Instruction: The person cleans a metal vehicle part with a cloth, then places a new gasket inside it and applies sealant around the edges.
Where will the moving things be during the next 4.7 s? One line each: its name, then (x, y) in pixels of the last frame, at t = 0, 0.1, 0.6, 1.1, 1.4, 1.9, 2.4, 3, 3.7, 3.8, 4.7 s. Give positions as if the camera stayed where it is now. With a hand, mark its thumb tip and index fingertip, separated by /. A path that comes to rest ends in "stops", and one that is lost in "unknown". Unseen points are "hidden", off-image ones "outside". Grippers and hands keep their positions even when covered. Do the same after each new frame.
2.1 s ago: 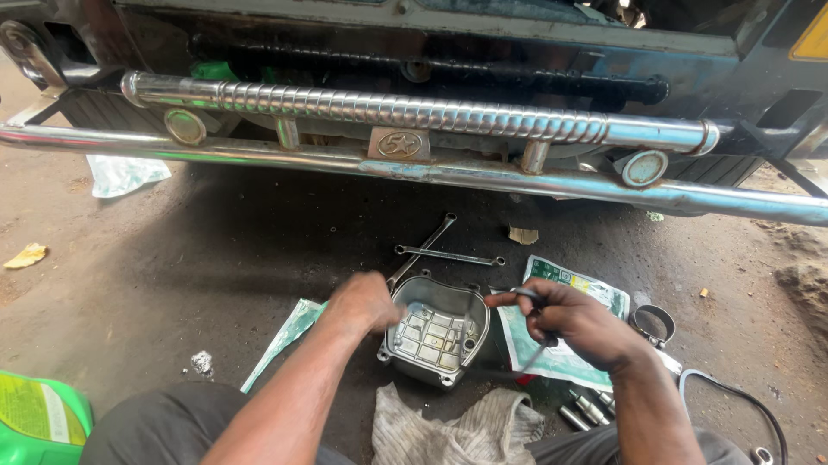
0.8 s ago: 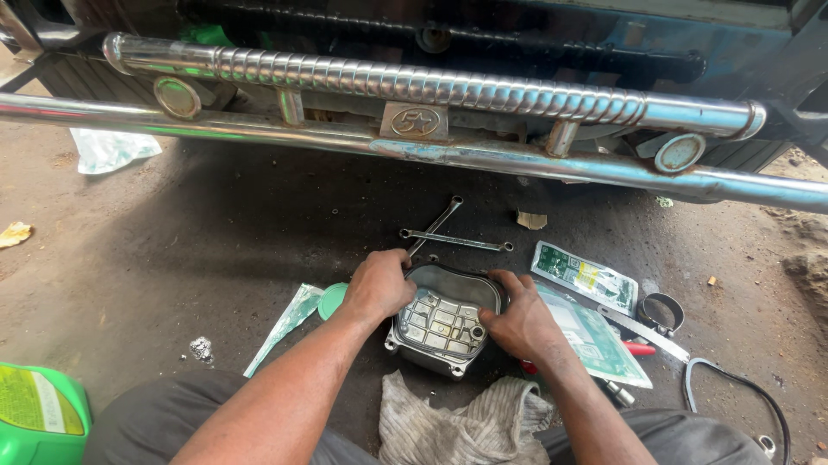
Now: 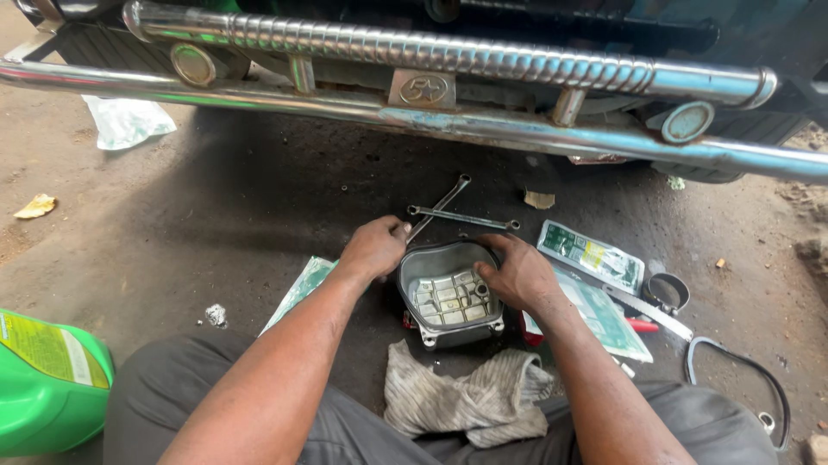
metal valve cover: (452, 297) (453, 303) (448, 306) (455, 314) (453, 313) (451, 313) (452, 314) (450, 307) (455, 313) stops
black rubber gasket: (446, 247) (444, 252) (435, 257) (440, 265) (438, 265) (434, 263) (434, 266) (435, 259) (460, 256) stops
left hand: (409, 231)/(403, 236) (410, 239)/(415, 242) (414, 259)/(419, 252) (437, 262)/(422, 263) (437, 262)/(424, 258) (423, 263)/(419, 262) (427, 269)/(421, 268) (437, 257)/(424, 252) (452, 261)/(463, 253) stops
right hand: (480, 265)/(481, 238) (476, 263)/(477, 240) (471, 259)/(451, 251) (458, 266)/(451, 257) (454, 265)/(450, 257) (450, 264)/(448, 258) (458, 267)/(442, 261) (462, 267)/(443, 255) (477, 253)/(471, 248) stops

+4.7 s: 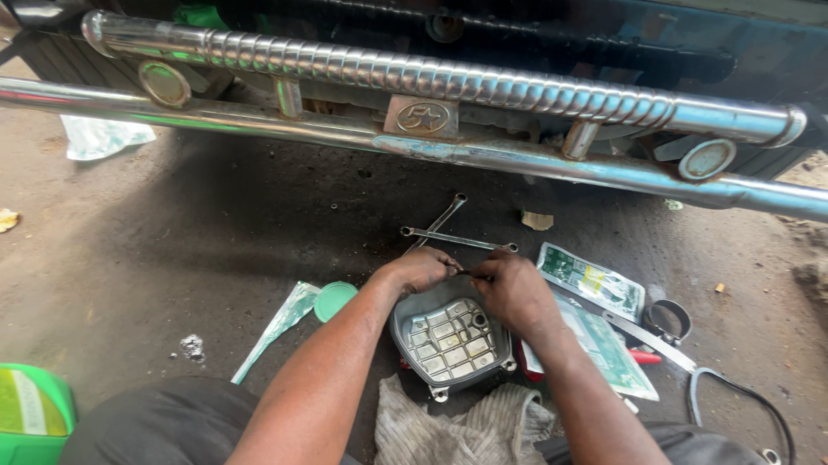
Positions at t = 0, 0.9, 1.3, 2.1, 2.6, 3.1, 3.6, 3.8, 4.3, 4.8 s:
metal valve cover: (450, 337) (452, 334) (466, 339) (454, 336) (480, 338) (487, 340) (478, 344) (484, 332) (485, 347) (465, 344)
black rubber gasket: (463, 274) (468, 270) (450, 271) (446, 274) (470, 279) (480, 276) (481, 277) (493, 270) (483, 278) (456, 280)
left hand: (450, 273)/(458, 274) (462, 264)/(447, 271) (442, 273)/(428, 290) (442, 268)/(434, 266) (452, 276)/(447, 271) (482, 269)/(469, 267) (479, 274)/(472, 272) (476, 268)/(465, 264) (464, 264)/(448, 281) (440, 288)/(452, 271)
right hand: (474, 281)/(472, 272) (484, 304)/(474, 260) (474, 289)/(450, 251) (468, 283)/(459, 272) (502, 293)/(488, 276) (505, 292)/(490, 278) (511, 310)/(486, 270) (510, 307)/(520, 254) (499, 300)/(492, 262) (478, 299)/(469, 261)

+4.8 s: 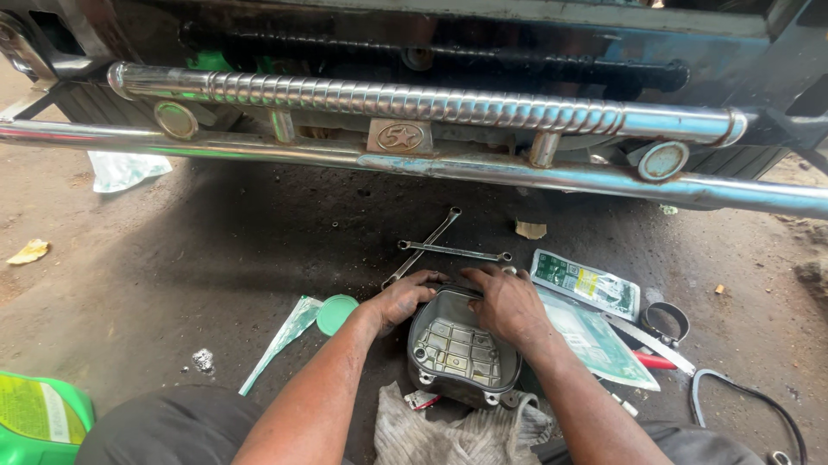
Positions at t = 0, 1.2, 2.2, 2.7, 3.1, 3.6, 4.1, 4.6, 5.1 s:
metal valve cover: (462, 349) (467, 349) (470, 348) (456, 314) (449, 313) (452, 315) (450, 313) (458, 316) (466, 314)
black rubber gasket: (452, 288) (456, 289) (468, 293) (452, 261) (452, 258) (450, 257) (447, 255) (460, 260) (470, 260)
left hand: (437, 296)/(449, 281) (450, 288)/(453, 284) (460, 290)/(454, 290) (435, 269)/(429, 268) (443, 258)/(425, 266) (443, 259)/(437, 258) (443, 258)/(434, 263) (456, 257)/(461, 252) (464, 259)/(464, 258)
right hand: (472, 304)/(462, 269) (473, 297)/(464, 285) (488, 303)/(477, 279) (480, 271)/(468, 245) (472, 267)/(463, 251) (464, 265)/(455, 256) (462, 263)/(454, 251) (468, 265)/(466, 259) (477, 264)/(481, 269)

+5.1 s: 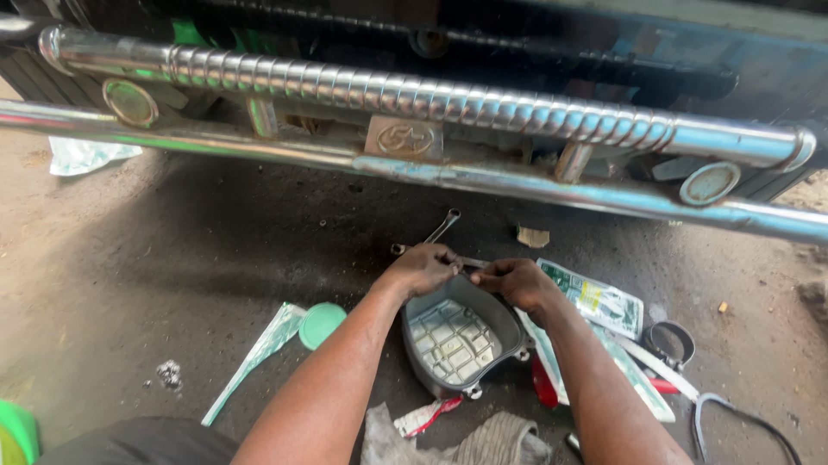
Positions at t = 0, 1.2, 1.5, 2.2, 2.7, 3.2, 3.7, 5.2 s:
metal valve cover: (458, 336) (444, 349) (443, 354) (442, 365) (439, 360) stops
black rubber gasket: (463, 275) (465, 293) (452, 292) (457, 310) (457, 292) (436, 292) stops
left hand: (457, 274)/(457, 271) (434, 271)/(419, 275) (424, 282)/(419, 271) (430, 306)/(458, 285) (430, 289)/(444, 273) (417, 320)/(431, 283) (417, 308)/(433, 272) (429, 287)/(438, 284)
right hand: (472, 281)/(476, 285) (499, 320)/(513, 311) (481, 310)/(489, 288) (475, 306)/(470, 284) (473, 314)/(481, 284) (457, 310)/(445, 282) (452, 308)/(450, 281) (438, 277)/(442, 293)

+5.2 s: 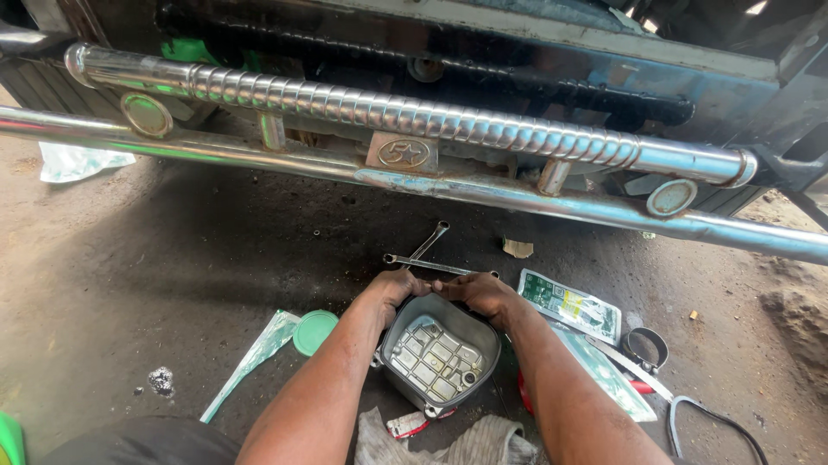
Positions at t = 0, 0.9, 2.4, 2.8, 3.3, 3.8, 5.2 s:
metal valve cover: (437, 354) (435, 365) (413, 320) stops
black rubber gasket: (436, 294) (446, 309) (423, 277) stops
red and white sealant tube: (410, 424) (410, 424) (488, 374) (459, 344) (464, 345) (504, 360) (480, 364)
grey striped cloth: (446, 444) (446, 444) (446, 444) (458, 421) (461, 443) stops
left hand: (425, 289)/(434, 286) (405, 320)/(397, 307) (463, 379)/(481, 364) (445, 365)/(464, 333) (455, 359)/(466, 347) (475, 376)/(482, 392) (485, 368)/(482, 388)
right hand: (436, 278)/(438, 294) (477, 345)/(477, 322) (520, 381)/(503, 389) (510, 395)/(496, 389) (506, 436)/(491, 374) (541, 340)/(516, 333) (503, 341)/(478, 347)

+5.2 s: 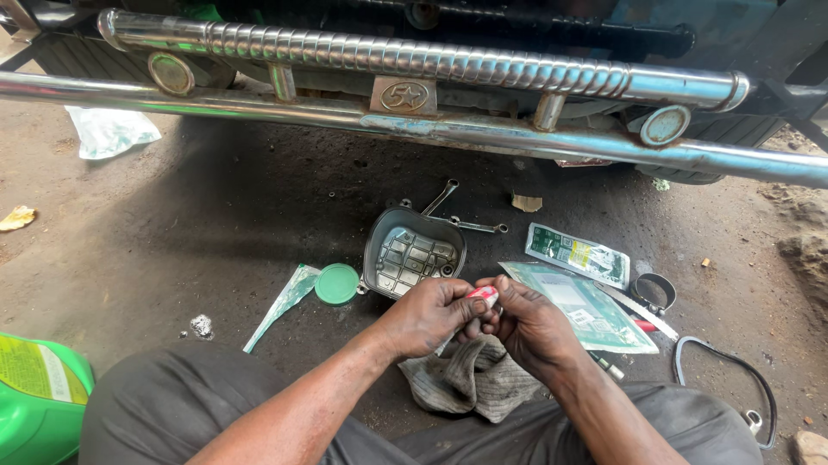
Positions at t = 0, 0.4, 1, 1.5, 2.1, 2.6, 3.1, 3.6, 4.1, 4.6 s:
metal valve cover: (413, 256) (413, 256) (413, 256) (413, 256) (408, 260) (413, 256) (416, 258) (419, 254) (434, 265) (431, 262)
black rubber gasket: (418, 214) (418, 214) (418, 214) (418, 214) (414, 214) (416, 214) (418, 215) (418, 213) (438, 213) (436, 213)
red and white sealant tube: (481, 297) (487, 291) (488, 303) (371, 203) (355, 229) (353, 230) (358, 232) (357, 230) (384, 257) (360, 238)
left hand: (487, 300)/(485, 320) (491, 296)/(494, 315) (481, 300)/(483, 327) (406, 225)/(380, 224) (373, 246)/(355, 244) (378, 245)/(361, 247) (380, 245)/(367, 245) (381, 247)/(376, 247) (399, 264)/(390, 274) (378, 247)/(368, 250)
right hand: (505, 281)/(482, 288) (512, 289)/(489, 274) (500, 312)/(482, 292) (498, 301)/(481, 258) (489, 287)/(467, 245) (494, 302)/(472, 247) (492, 281)/(460, 235) (477, 311)/(474, 252) (473, 283)/(487, 236) (473, 285)/(485, 240)

